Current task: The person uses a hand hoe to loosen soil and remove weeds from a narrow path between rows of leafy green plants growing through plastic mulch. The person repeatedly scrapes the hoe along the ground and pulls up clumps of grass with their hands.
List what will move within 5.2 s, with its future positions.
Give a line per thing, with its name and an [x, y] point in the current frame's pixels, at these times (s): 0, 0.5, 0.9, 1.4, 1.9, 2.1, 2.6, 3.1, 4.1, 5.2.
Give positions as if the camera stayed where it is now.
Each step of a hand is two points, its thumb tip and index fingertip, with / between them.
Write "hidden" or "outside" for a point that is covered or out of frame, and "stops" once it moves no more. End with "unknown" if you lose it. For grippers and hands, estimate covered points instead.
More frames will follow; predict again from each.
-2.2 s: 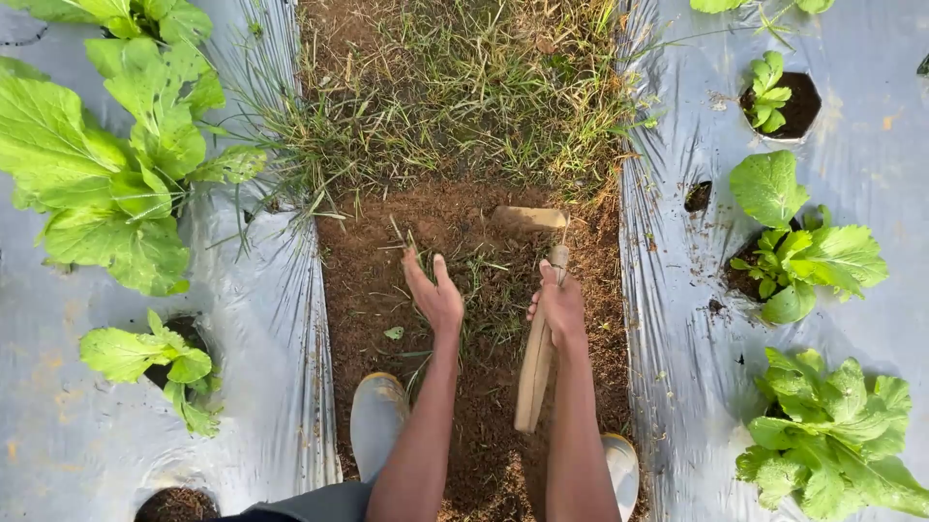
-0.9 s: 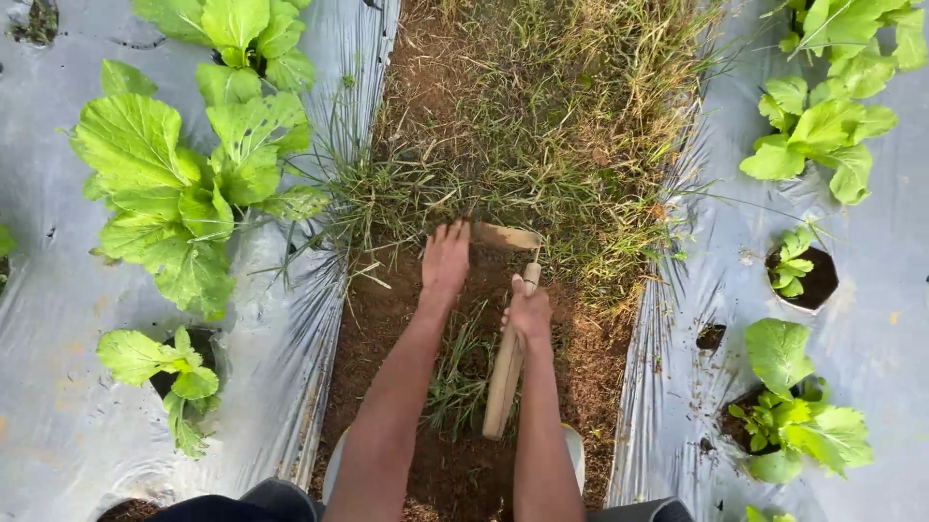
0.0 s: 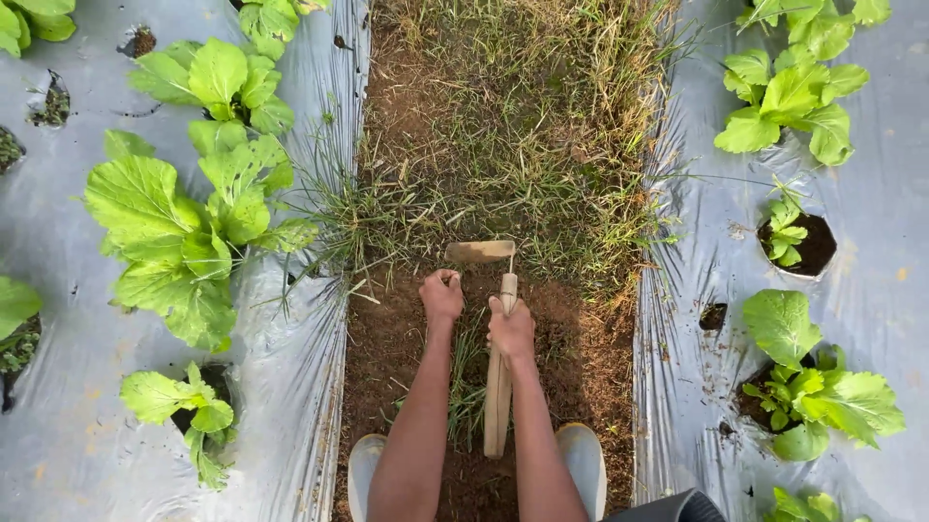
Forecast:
hand hoe with wooden handle: [498, 370] [494, 359] [497, 354] [496, 374] [492, 367] [487, 361] [481, 346] [491, 363] stops
right hand: [495, 300]/[496, 309] [498, 293]/[506, 301] [499, 290]/[499, 300] [494, 305]/[497, 312] [491, 296]/[488, 310] [500, 288]/[496, 300] [507, 283]/[504, 290] [490, 295]/[491, 305] [488, 298]/[486, 306] [488, 301]/[486, 311]

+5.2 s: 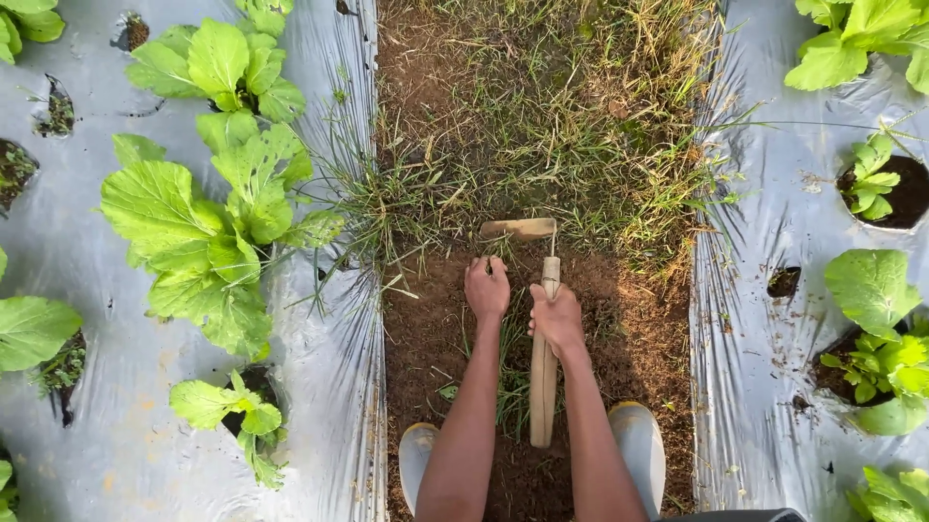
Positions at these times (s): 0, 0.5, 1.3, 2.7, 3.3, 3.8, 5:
hand hoe with wooden handle: [543, 360] [553, 374] [536, 352] [524, 356] [526, 336] [525, 348] [516, 359]
left hand: [491, 260]/[500, 274] [500, 266]/[499, 271] [499, 284]/[496, 287] [464, 276]/[466, 268] [473, 272]/[473, 263] [481, 282]/[480, 273] [484, 283]/[486, 282]
right hand: [534, 287]/[532, 296] [547, 297]/[545, 306] [525, 276]/[526, 288] [520, 287]/[520, 298] [530, 256]/[529, 268] [526, 271]/[525, 284] [499, 289]/[501, 295]

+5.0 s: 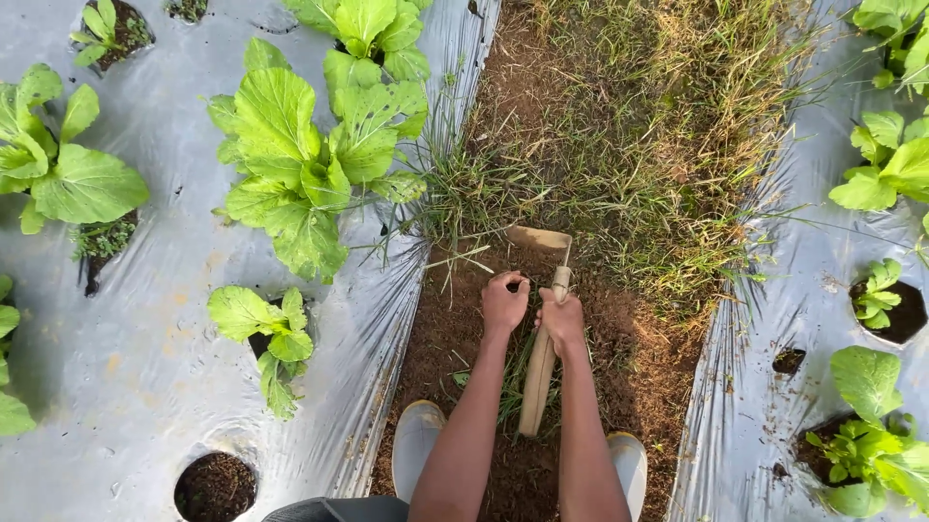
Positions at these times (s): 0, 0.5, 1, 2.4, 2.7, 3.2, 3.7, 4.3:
hand hoe with wooden handle: [541, 358] [561, 364] [542, 353] [536, 348] [540, 346] [551, 345] [596, 297] [551, 326]
left hand: [526, 283]/[525, 283] [523, 286]/[526, 285] [522, 290]/[530, 287] [527, 255]/[531, 246] [541, 224]/[546, 219] [534, 223]/[542, 199] [518, 236]/[518, 241] [516, 239]/[520, 247]
right hand: [544, 290]/[543, 297] [553, 294]/[551, 306] [549, 284]/[546, 295] [543, 291]/[541, 301] [563, 289]/[554, 299] [565, 284]/[561, 293] [626, 234]/[621, 241] [561, 258]/[559, 264]

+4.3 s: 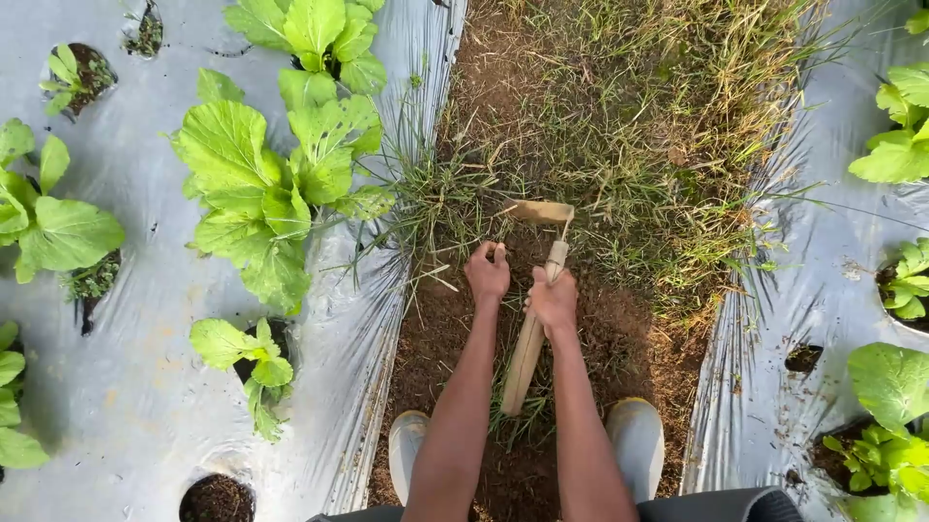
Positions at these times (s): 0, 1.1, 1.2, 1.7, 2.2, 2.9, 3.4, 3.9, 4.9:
hand hoe with wooden handle: [530, 339] [534, 336] [521, 333] [535, 354] [535, 370] [539, 333] [528, 334] [522, 348] [529, 343]
left hand: [496, 246]/[502, 253] [493, 255]/[499, 262] [494, 257]/[497, 265] [496, 269]/[492, 277] [482, 259]/[485, 248] [481, 254]/[477, 244] [486, 260]/[480, 257] [481, 259]/[479, 265] [477, 261]/[477, 266]
right hand: [537, 268]/[537, 274] [552, 271]/[546, 278] [535, 269]/[530, 276] [538, 283]/[534, 293] [534, 295]/[530, 303] [552, 259]/[550, 273] [544, 267]/[541, 279] [522, 280]/[524, 289] [547, 277]/[544, 288]

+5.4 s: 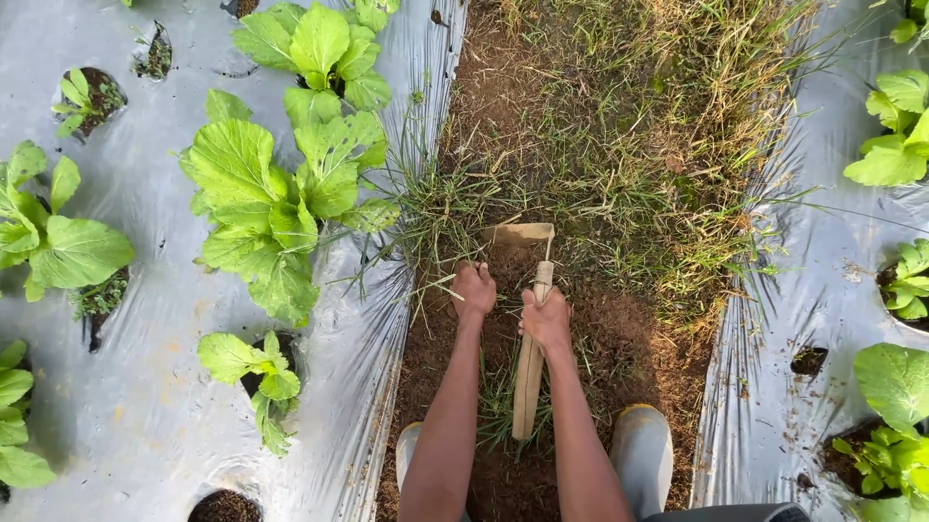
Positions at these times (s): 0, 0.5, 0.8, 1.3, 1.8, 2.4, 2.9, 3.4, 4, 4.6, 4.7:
right hand: [532, 293]/[533, 298] [538, 287]/[539, 293] [538, 292]/[537, 299] [525, 294]/[526, 301] [519, 292]/[518, 302] [521, 292]/[522, 300] [525, 285]/[524, 295] [520, 294]/[519, 303] [522, 299]/[521, 304] [520, 303]/[517, 311] [523, 304]/[520, 314]

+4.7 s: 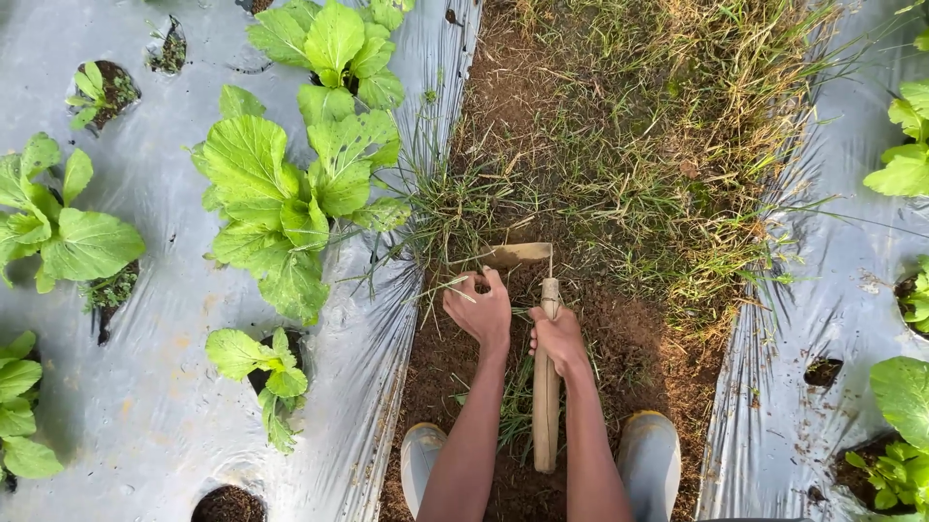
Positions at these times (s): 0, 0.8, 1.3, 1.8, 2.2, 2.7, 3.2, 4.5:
hand hoe with wooden handle: [544, 383] [557, 369] [543, 366] [557, 393] [562, 396] [555, 374] [590, 372] [509, 358]
left hand: [484, 278]/[488, 291] [512, 290]/[506, 272] [513, 298]/[512, 291] [487, 297]/[485, 300] [490, 290]/[490, 286] [514, 292]/[506, 293] [550, 327]/[547, 323] [454, 264]/[448, 266]
right hand: [534, 310]/[530, 319] [564, 293]/[562, 306] [550, 293]/[548, 304] [536, 321]/[533, 328] [549, 322]/[546, 331] [565, 303]/[559, 313] [593, 288]/[591, 303] [508, 286]/[510, 297]

